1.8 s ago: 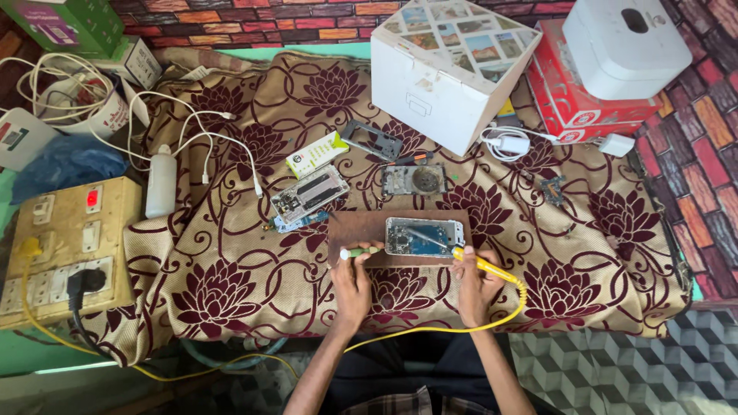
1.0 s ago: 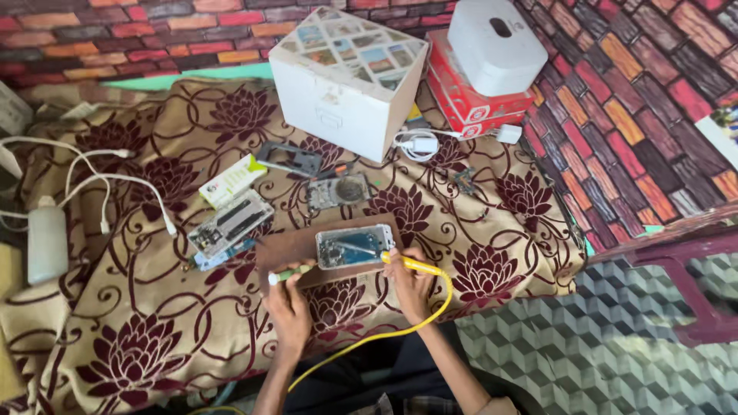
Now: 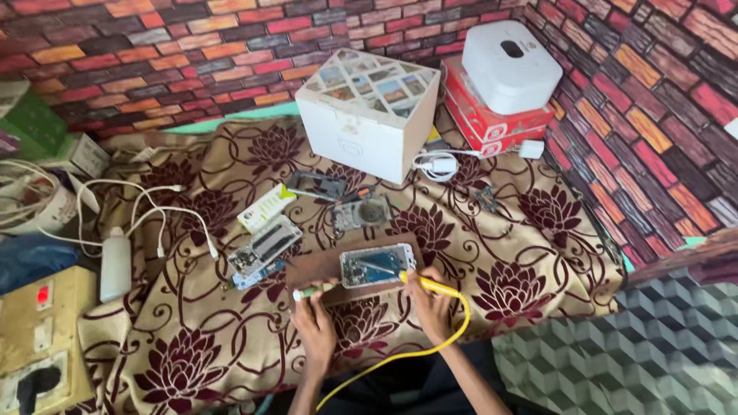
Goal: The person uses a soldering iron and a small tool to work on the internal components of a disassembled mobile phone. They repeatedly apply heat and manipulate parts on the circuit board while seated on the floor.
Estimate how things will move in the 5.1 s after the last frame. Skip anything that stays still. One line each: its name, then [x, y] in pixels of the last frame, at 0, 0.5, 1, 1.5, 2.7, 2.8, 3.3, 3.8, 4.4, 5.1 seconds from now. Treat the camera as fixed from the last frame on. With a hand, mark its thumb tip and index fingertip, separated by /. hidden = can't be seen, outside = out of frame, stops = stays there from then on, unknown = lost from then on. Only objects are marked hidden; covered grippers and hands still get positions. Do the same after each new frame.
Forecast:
yellow soldering iron: [411, 278] [430, 268] [401, 227] [396, 227] [403, 226] [408, 222] [403, 222] [402, 224] stops
right hand: [410, 277]/[414, 287] [433, 262]/[428, 267] [397, 224]/[400, 225] [393, 226]/[394, 220] [396, 222]/[398, 219] [403, 219]/[404, 219] [397, 221]/[399, 222] [397, 222]/[398, 222] [395, 227]/[396, 223] [391, 231]/[393, 226]

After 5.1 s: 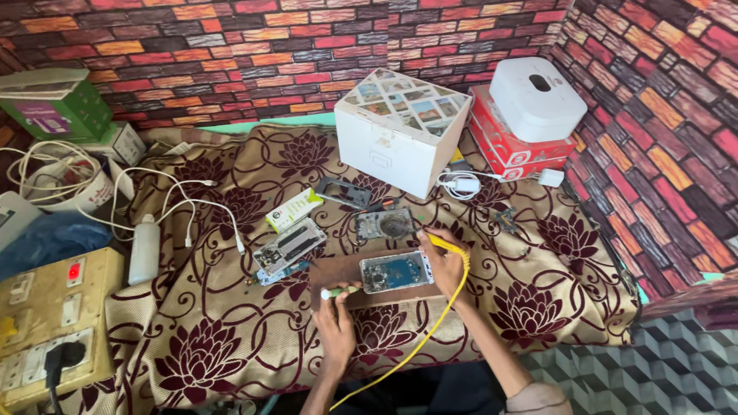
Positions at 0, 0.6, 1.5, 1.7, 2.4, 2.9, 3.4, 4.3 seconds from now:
yellow soldering iron: [430, 237] [463, 264] [450, 284] [446, 290] [433, 277] [421, 273] [423, 283] [433, 274]
right hand: [422, 239]/[423, 235] [469, 265]/[458, 264] [457, 282]/[448, 280] [452, 284]/[444, 290] [431, 273]/[433, 280] [410, 269]/[415, 280] [418, 277]/[426, 290] [431, 266]/[432, 279]

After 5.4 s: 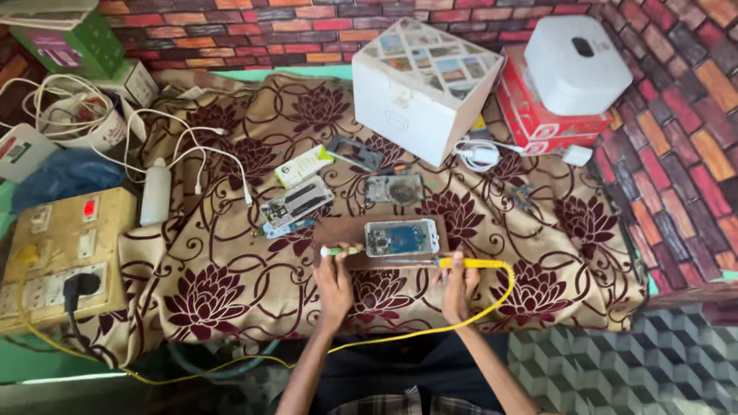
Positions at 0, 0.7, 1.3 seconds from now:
small green screwdriver with white cap: [338, 250] [349, 245] [351, 231]
left hand: [339, 262]/[341, 253] [346, 250]/[353, 240] [348, 237]/[348, 223]

